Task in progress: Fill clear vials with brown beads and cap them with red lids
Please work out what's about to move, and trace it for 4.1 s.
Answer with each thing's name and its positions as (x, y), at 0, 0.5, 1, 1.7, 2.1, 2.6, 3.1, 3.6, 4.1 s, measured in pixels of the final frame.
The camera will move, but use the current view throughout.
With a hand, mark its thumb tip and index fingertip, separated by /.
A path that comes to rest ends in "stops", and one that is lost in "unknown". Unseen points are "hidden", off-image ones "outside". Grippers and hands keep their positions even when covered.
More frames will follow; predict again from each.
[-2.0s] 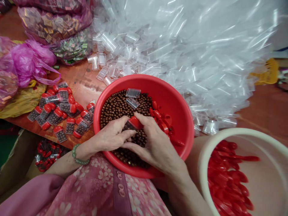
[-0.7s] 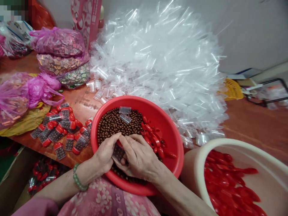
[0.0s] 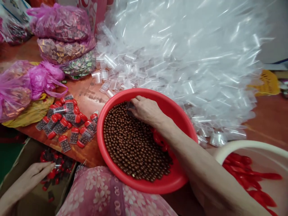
clear vial: (130, 105) (130, 115) (127, 130) (135, 143) (141, 144) (134, 136) (132, 137) (132, 135) (132, 130)
left hand: (47, 171)/(53, 169) (79, 162)/(82, 160) (118, 135)/(124, 133) (128, 144)/(132, 139) (134, 144)/(141, 139) (136, 140)/(139, 137) (132, 142)/(136, 140) (132, 138)/(137, 138) (134, 136)/(135, 133)
right hand: (130, 108)/(131, 104) (130, 120)/(131, 118) (127, 131)/(125, 132) (126, 138)/(126, 141) (128, 133)/(128, 136) (136, 136)/(131, 136) (136, 143)/(134, 141) (136, 145)/(141, 145) (165, 128)/(164, 126)

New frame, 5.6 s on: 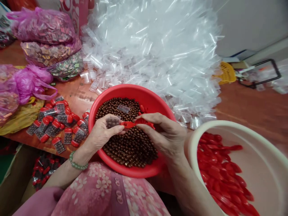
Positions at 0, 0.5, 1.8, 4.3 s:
clear vial: (113, 123) (115, 123) (117, 127) hidden
red lid: (129, 125) (128, 124) (122, 122) hidden
left hand: (128, 127)/(121, 122) (128, 127)/(122, 123) (129, 131)/(123, 134) (62, 169)/(60, 173)
right hand: (138, 125)/(141, 119) (131, 127)/(123, 117) (117, 135)/(115, 116) (122, 113)/(124, 110)

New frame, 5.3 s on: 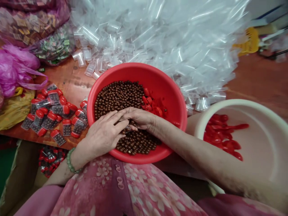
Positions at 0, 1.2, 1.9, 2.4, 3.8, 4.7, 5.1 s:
clear vial: (128, 126) (123, 114) (126, 113) (122, 112) (116, 109) (119, 112) (119, 108)
red lid: hidden (153, 110) (150, 103) (142, 108) (128, 116) (132, 102) (135, 97)
left hand: (123, 133)/(129, 122) (133, 121)/(134, 115) (139, 118)/(133, 118) (134, 123)/(129, 113) (130, 116)/(125, 109) (133, 116)/(129, 115) (131, 112)/(130, 111)
right hand: (121, 121)/(119, 122) (154, 115)/(154, 115) (153, 97)/(144, 95) (142, 113)/(136, 101) (127, 120)/(120, 104) (130, 105)/(127, 97) (132, 99)/(133, 90)

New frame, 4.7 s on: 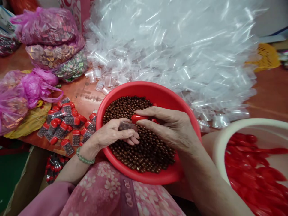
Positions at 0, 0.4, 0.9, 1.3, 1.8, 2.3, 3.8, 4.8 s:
clear vial: (127, 127) (127, 124) (125, 126) (122, 123) (122, 127) (107, 153) hidden hidden
clear vial: (106, 91) (106, 91) (106, 91) (106, 91) (106, 91) (106, 91) (102, 81) (134, 111)
red lid: (140, 119) (142, 114) (128, 117) (123, 116) (121, 117) (110, 148) hidden hidden
left hand: (141, 132)/(137, 130) (139, 129)/(138, 126) (139, 134)/(138, 135) (136, 129)/(137, 131) (128, 117)/(131, 128) unknown
right hand: (137, 121)/(135, 114) (140, 115)/(140, 107) (128, 119)/(126, 113) (118, 133)/(120, 111) (117, 131)/(118, 114) (115, 149)/(109, 136) (119, 137)/(121, 137) (141, 109)/(137, 113)

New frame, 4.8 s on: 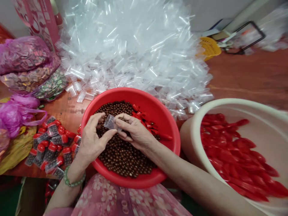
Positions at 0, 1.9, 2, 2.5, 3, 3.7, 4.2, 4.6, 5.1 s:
clear vial: (111, 123) (117, 141) (116, 140) (117, 139) (114, 135) (110, 137) (116, 140) (110, 136) (108, 140)
red lid: hidden hidden hidden hidden (135, 122) (125, 134) (122, 125) (130, 122) (117, 127)
left hand: (115, 129)/(108, 116) (125, 145)/(127, 142) (125, 145)/(127, 140) (125, 141)/(127, 135) (123, 138)/(124, 132) (122, 142)/(124, 135) (124, 146)/(128, 139) (121, 140)/(124, 134) (122, 143)/(121, 140)
right hand: (115, 121)/(116, 123) (131, 115)/(121, 126) (136, 112)/(125, 124) (143, 120)/(142, 120) (143, 127)/(141, 125) (126, 137)/(121, 137) (121, 125)/(122, 121) (127, 120)/(125, 120) (113, 131)/(114, 124)

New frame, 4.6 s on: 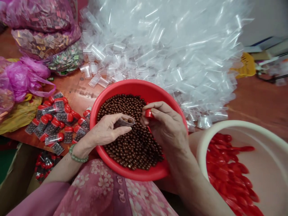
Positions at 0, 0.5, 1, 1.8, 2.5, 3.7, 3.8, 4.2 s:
clear vial: (126, 122) (124, 125) (126, 125) (123, 121) (117, 119) stops
red lid: (148, 113) (135, 115) (134, 113) (131, 113) (123, 113) (124, 114) (123, 113) (121, 113)
left hand: (133, 130)/(137, 125) (134, 133)/(133, 129) (132, 131)/(130, 131) (131, 127)/(131, 125) (130, 123)/(126, 124) (130, 123)/(127, 124) (130, 121)/(125, 124) (129, 119)/(125, 125)
right hand: (146, 111)/(144, 110) (128, 118)/(131, 112) (135, 116)/(135, 111) (129, 114)/(133, 109) (121, 125)/(127, 111) (125, 122)/(126, 115) (117, 129)/(123, 113) (115, 129)/(118, 107)

